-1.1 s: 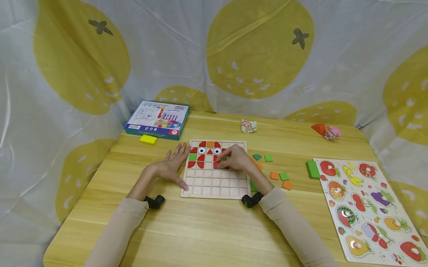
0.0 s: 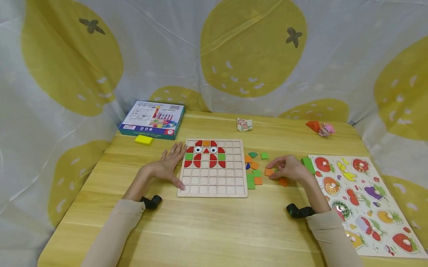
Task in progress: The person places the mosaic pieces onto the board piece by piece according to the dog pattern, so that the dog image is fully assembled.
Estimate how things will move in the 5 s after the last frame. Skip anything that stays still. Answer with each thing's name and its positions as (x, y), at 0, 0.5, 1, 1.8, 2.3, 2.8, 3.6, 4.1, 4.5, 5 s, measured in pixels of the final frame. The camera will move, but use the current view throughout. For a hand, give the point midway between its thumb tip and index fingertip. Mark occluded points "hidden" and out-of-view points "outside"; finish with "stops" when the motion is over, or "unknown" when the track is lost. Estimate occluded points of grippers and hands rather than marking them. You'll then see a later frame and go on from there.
orange square tile: (270, 172) (267, 164) (208, 162) (204, 164) stops
green square tile: (264, 156) (264, 156) (264, 156) (264, 156) (264, 156) (265, 156) (229, 163) (206, 171) stops
right hand: (264, 173) (263, 165) (206, 165) (200, 165) (217, 153) (258, 156) (225, 165) (201, 173) (199, 173) (234, 163)

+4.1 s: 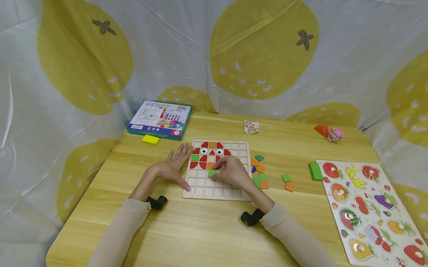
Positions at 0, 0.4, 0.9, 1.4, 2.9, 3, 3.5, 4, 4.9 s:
green square tile: (263, 177) (263, 177) (263, 177) (264, 177) (212, 182) stops
right hand: (207, 175) (205, 175) (241, 166) (265, 175) (208, 184) (207, 184) (215, 177) (253, 179) (250, 177)

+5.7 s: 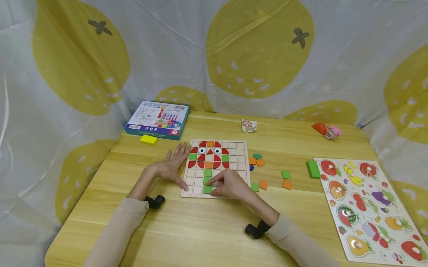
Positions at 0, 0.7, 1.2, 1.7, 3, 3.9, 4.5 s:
orange square tile: (260, 162) (260, 162) (260, 162) (263, 164) (216, 174) stops
right hand: (203, 191) (219, 177) (254, 163) (258, 166) (212, 175) (249, 163) (253, 165)

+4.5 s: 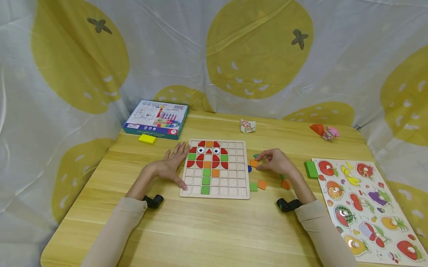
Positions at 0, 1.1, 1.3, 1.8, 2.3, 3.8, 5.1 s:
orange square tile: (254, 163) (214, 181) stops
orange square tile: (261, 185) (261, 185) (261, 185) (261, 185) (262, 183) (223, 173) (224, 173)
right hand: (252, 165) (211, 183) (209, 183) (211, 180) (257, 185) (220, 174) (276, 187)

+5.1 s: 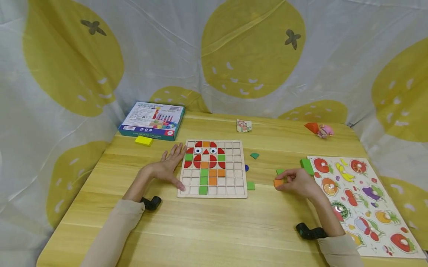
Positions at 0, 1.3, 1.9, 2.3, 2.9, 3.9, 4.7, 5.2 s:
orange square tile: (279, 183) (221, 181) stops
teal quarter-circle tile: (255, 156) (255, 156) (255, 155) (254, 156) (233, 171) (230, 174) stops
right hand: (273, 185) (218, 183) (251, 157) (250, 157) (229, 175) (241, 167) (247, 167) (249, 166)

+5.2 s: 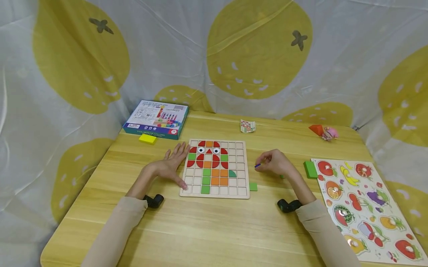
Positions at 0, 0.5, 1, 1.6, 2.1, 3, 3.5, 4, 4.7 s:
blue semicircle tile: (257, 165) (241, 173) stops
green square tile: (253, 187) (253, 187) (253, 187) (253, 187) (253, 187) (234, 181) stops
right hand: (252, 167) (236, 175) (237, 177) (250, 178) (252, 189) (232, 183) (231, 183) (259, 170) (279, 177)

